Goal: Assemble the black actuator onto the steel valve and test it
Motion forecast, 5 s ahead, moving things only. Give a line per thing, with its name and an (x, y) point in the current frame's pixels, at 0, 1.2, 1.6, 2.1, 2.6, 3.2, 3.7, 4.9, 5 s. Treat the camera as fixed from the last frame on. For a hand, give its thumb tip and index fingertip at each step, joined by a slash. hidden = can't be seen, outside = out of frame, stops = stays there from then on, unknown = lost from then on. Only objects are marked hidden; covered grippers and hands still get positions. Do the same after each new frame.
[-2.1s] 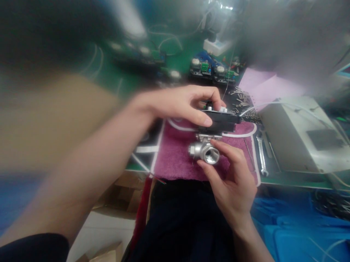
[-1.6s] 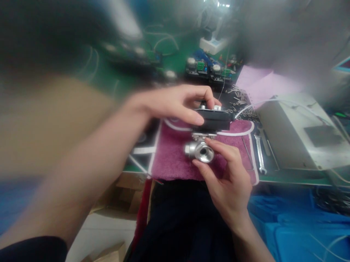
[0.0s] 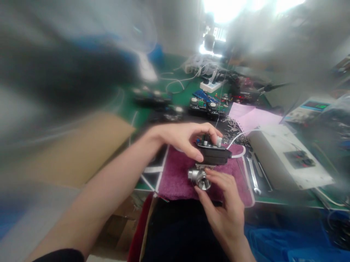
black actuator with steel valve: (211, 156) (209, 146) (207, 148) (208, 149) (208, 149) (208, 146) (215, 155) (223, 159) (226, 158)
left hand: (196, 165)/(216, 145) (206, 145)/(215, 138) (200, 152)/(214, 140) (199, 154)/(214, 140) (200, 154)/(215, 140) (204, 148)/(215, 138) (215, 171)/(223, 140) (225, 181)/(211, 144) (231, 188)/(216, 147)
right hand: (203, 187)/(206, 178) (205, 177)/(212, 160) (201, 182)/(207, 166) (202, 183)/(207, 167) (202, 183)/(208, 167) (204, 179)/(211, 161) (212, 193)/(218, 181) (211, 173)/(239, 145) (212, 172)/(239, 146)

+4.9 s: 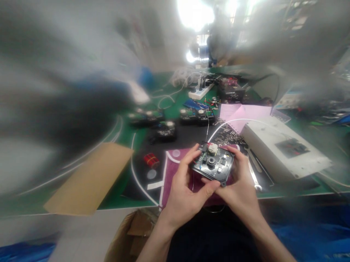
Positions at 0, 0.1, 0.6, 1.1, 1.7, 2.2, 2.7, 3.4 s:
left hand: (217, 185)/(200, 152) (225, 191)/(205, 154) (227, 178)/(199, 145) (231, 184)/(198, 146) (232, 184)/(200, 147) stops
right hand: (206, 179)/(227, 147) (207, 178)/(229, 148) (282, 119)/(280, 114) (279, 122)/(277, 122) (281, 125)/(279, 122) (280, 124)/(280, 125) stops

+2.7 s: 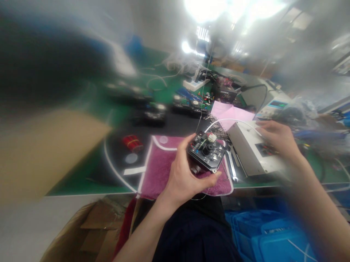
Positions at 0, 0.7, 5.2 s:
black actuator with steel valve: (207, 151) (207, 151) (212, 165)
left hand: (217, 175)/(194, 136) (216, 174)/(193, 136) (207, 193)/(199, 144)

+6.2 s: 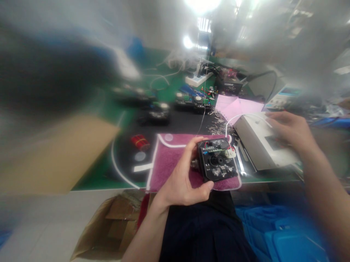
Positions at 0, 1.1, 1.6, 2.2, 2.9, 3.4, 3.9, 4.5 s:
black actuator with steel valve: (217, 160) (215, 158) (213, 155) stops
left hand: (213, 188)/(205, 139) (212, 186)/(201, 137) (211, 181)/(198, 136) stops

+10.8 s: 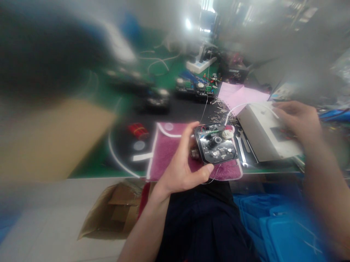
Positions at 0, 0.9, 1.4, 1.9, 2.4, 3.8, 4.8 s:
black actuator with steel valve: (216, 143) (216, 143) (216, 144) (216, 144) (218, 149) (215, 126) (210, 122)
left hand: (214, 171)/(199, 124) (214, 172)/(199, 124) (214, 171)/(199, 124) (215, 172)/(199, 124) (214, 178)/(203, 126) (218, 131)/(207, 116) (216, 118)/(216, 116)

